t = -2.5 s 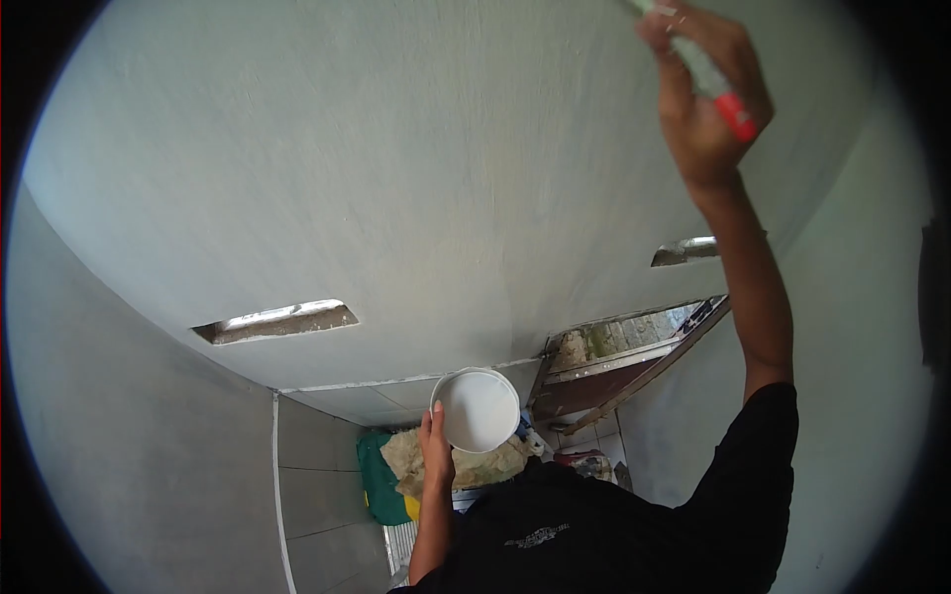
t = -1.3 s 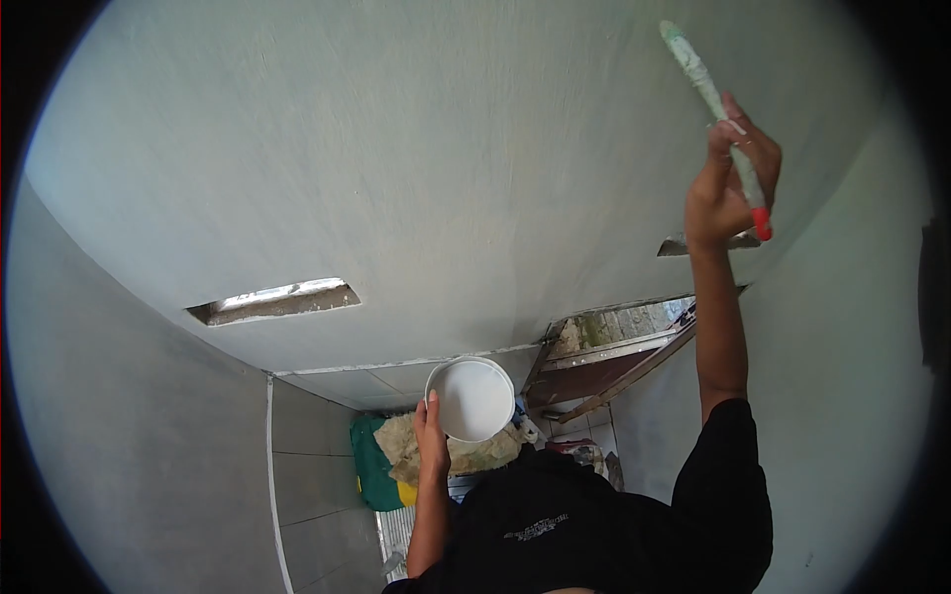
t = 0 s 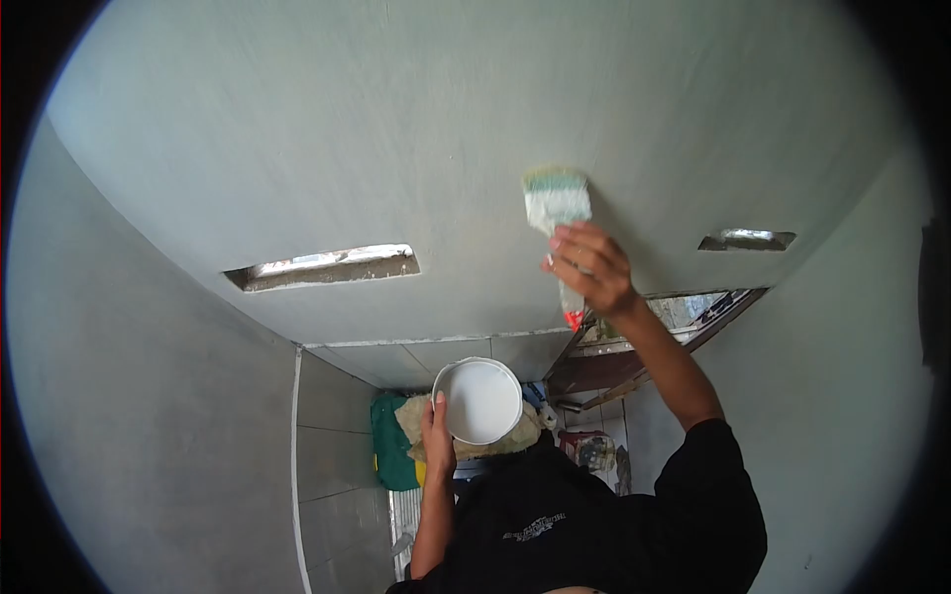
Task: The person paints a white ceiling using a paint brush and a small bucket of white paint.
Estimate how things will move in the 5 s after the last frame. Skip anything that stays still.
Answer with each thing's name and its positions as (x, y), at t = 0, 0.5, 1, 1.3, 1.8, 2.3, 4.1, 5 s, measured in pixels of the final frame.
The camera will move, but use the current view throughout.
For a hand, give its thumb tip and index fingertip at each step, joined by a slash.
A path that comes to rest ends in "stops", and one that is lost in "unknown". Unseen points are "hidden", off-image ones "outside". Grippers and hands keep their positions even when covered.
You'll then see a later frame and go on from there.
paint brush with red handle tip: (562, 230) (521, 378) (481, 399) (482, 398) (480, 405) (499, 397) hidden hidden
small white paint bucket: (477, 401) (474, 410) (472, 413) (473, 411) (473, 411) (467, 398) (491, 362) (495, 371)
left hand: (437, 395)/(438, 393) (431, 400)/(436, 397) (434, 403)/(441, 394) (434, 404)/(440, 396) (435, 403)/(443, 398) (428, 392)/(429, 391) (455, 362)/(455, 352) (454, 365)/(451, 360)
right hand: (546, 264)/(553, 262) (519, 376)/(526, 368) (474, 395)/(482, 389) (474, 400)/(483, 388) (476, 406)/(483, 398) (500, 398)/(511, 398) unknown

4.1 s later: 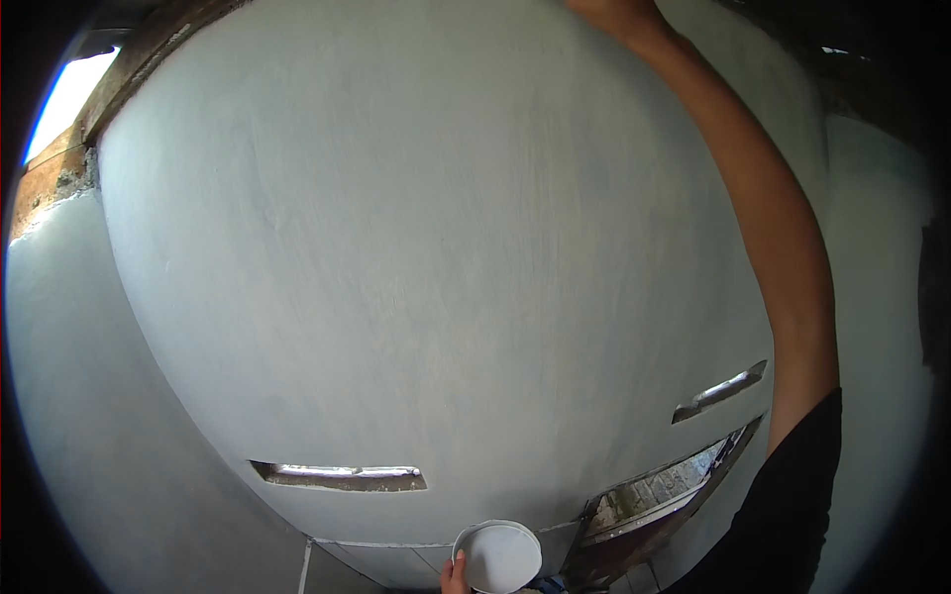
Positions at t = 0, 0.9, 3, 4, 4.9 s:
paint brush with red handle tip: hidden hidden (599, 82) (604, 57) hidden
small white paint bucket: (498, 557) (502, 564) (516, 565) (530, 556) (529, 566)
left hand: (463, 558)/(464, 551) (463, 561)/(460, 558) (478, 566)/(472, 569) (497, 559)/(492, 555) (483, 566)/(480, 561)
right hand: outside outside (601, 92)/(603, 85) (596, 75)/(603, 59) (562, 5)/outside

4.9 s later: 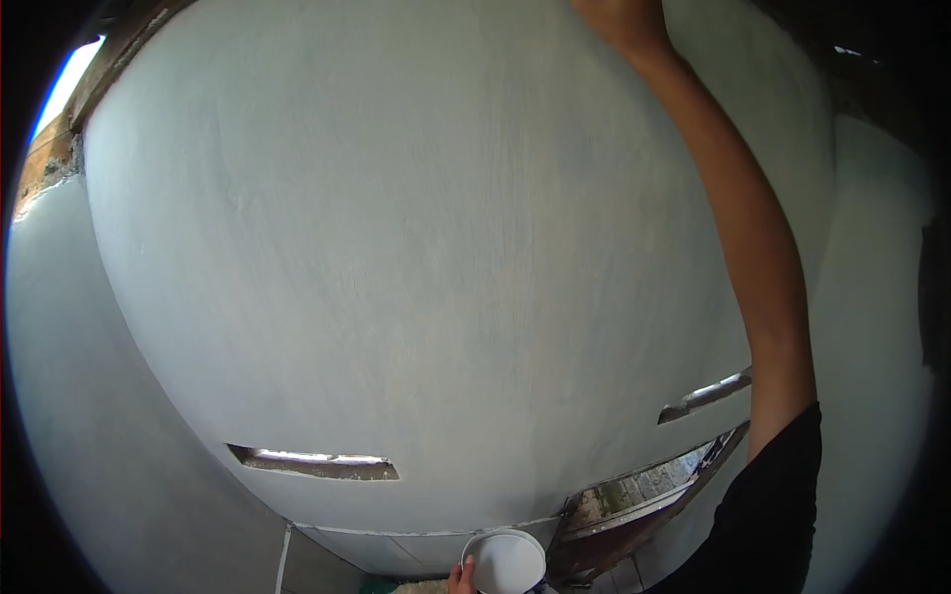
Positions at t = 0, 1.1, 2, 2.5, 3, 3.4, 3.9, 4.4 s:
paint brush with red handle tip: hidden hidden (549, 30) (564, 83) (496, 509) (474, 563) (454, 580) (468, 592)
small white paint bucket: (504, 563) (455, 582) (460, 586) (473, 580) (464, 580) (452, 567) (453, 571) (464, 581)
left hand: (456, 560)/(454, 555) (418, 580)/(419, 575) (423, 579)/(427, 575) (436, 576)/(443, 575) (426, 572)/(434, 570) (412, 557)/(422, 553) (410, 562)/(421, 560) (428, 573)/(429, 567)
right hand: outside outside (543, 24)/(551, 11) (525, 86)/(540, 67) (491, 514)/(500, 509) (474, 569)/(474, 562) (472, 591)/(453, 587) (491, 580)/(495, 569)

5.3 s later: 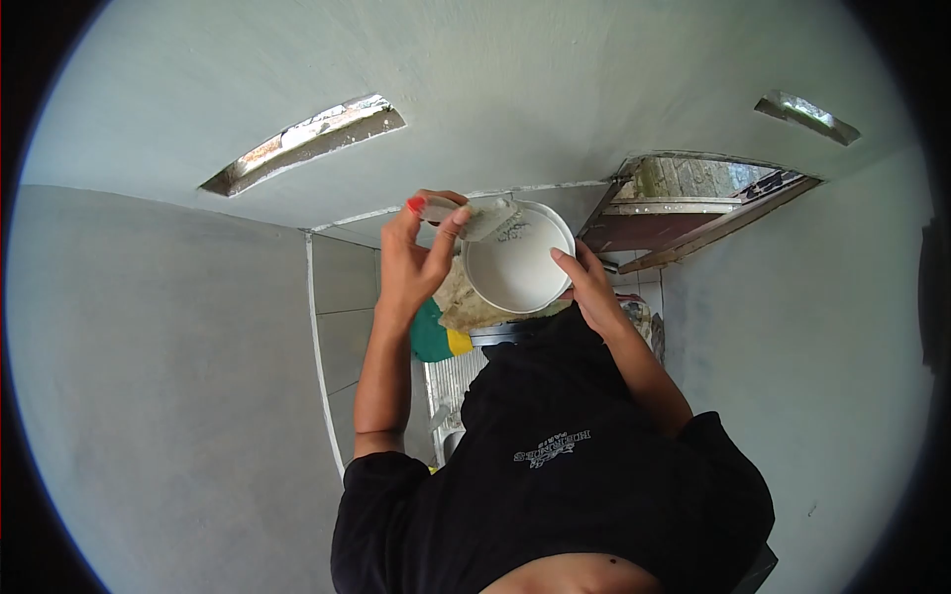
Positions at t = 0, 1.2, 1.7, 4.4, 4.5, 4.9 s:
paint brush with red handle tip: (464, 217) (527, 240) hidden hidden hidden hidden
small white paint bucket: (519, 257) (544, 220) (569, 205) (622, 222) (620, 222) (611, 224)
left hand: (469, 213)/(463, 205) (520, 267)/(543, 250) unknown
right hand: (556, 251)/(552, 238) (584, 228)/(577, 216) (611, 216)/(604, 203) (658, 232)/(660, 231) (655, 232)/(658, 229) (640, 231)/(645, 225)

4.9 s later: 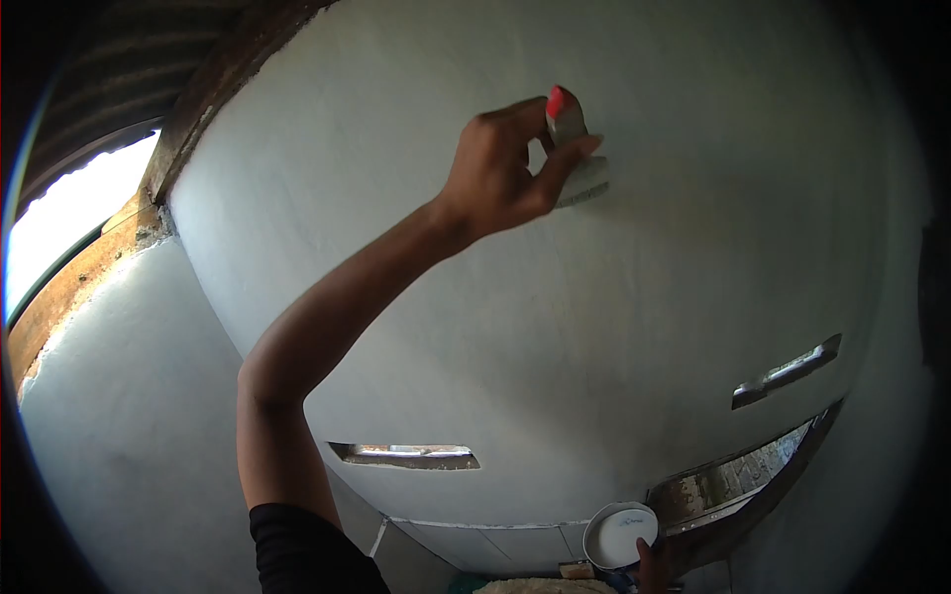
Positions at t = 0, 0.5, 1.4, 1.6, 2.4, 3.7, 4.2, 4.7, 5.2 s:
paint brush with red handle tip: (572, 148) hidden hidden (423, 40) hidden (608, 129) (600, 248) (584, 345) (556, 345)
left hand: (573, 144)/(570, 124) outside outside (410, 47)/(408, 42) outside (610, 125)/(600, 115) outside (582, 337)/(579, 328) outside
right hand: (639, 536)/(653, 533) (636, 540)/(657, 533) (639, 548)/(665, 541) (637, 547)/(661, 540) (634, 546)/(657, 541) (647, 549)/(672, 540) (647, 558)/(673, 544) (644, 557)/(667, 545) (640, 563)/(669, 556)

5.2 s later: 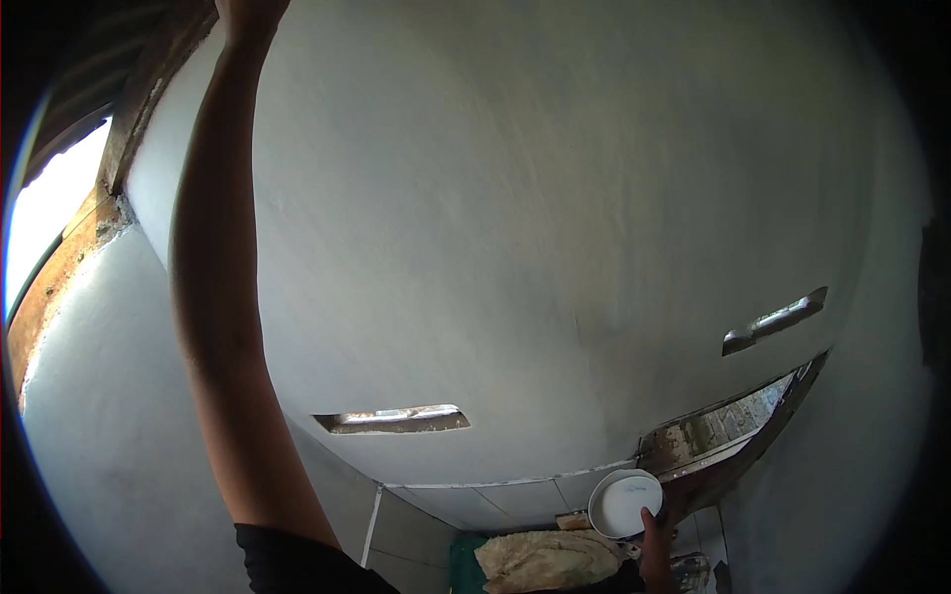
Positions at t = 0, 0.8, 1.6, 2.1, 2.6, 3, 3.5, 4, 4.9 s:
paint brush with red handle tip: (549, 291) (500, 292) (547, 458) (563, 494) (575, 491) (576, 507) (564, 509) (549, 496) (593, 476)
small white paint bucket: (626, 503) (619, 504) (602, 508) (592, 516) (591, 514) (591, 516) (601, 508) (612, 495) (669, 462)
left hand: outside (496, 299)/(497, 290) (543, 459)/(542, 455) (567, 489)/(563, 487) (581, 497)/(579, 491) (582, 512)/(581, 505) (558, 517)/(557, 505) (536, 495)/(533, 499) (594, 480)/(599, 489)
right hand: (640, 514)/(667, 506) (645, 512)/(654, 501) (632, 508)/(630, 501) (623, 509)/(617, 507) (619, 508)/(614, 506) (622, 510)/(619, 507) (631, 505)/(628, 501) (640, 491)/(637, 489) (693, 459)/(693, 457)

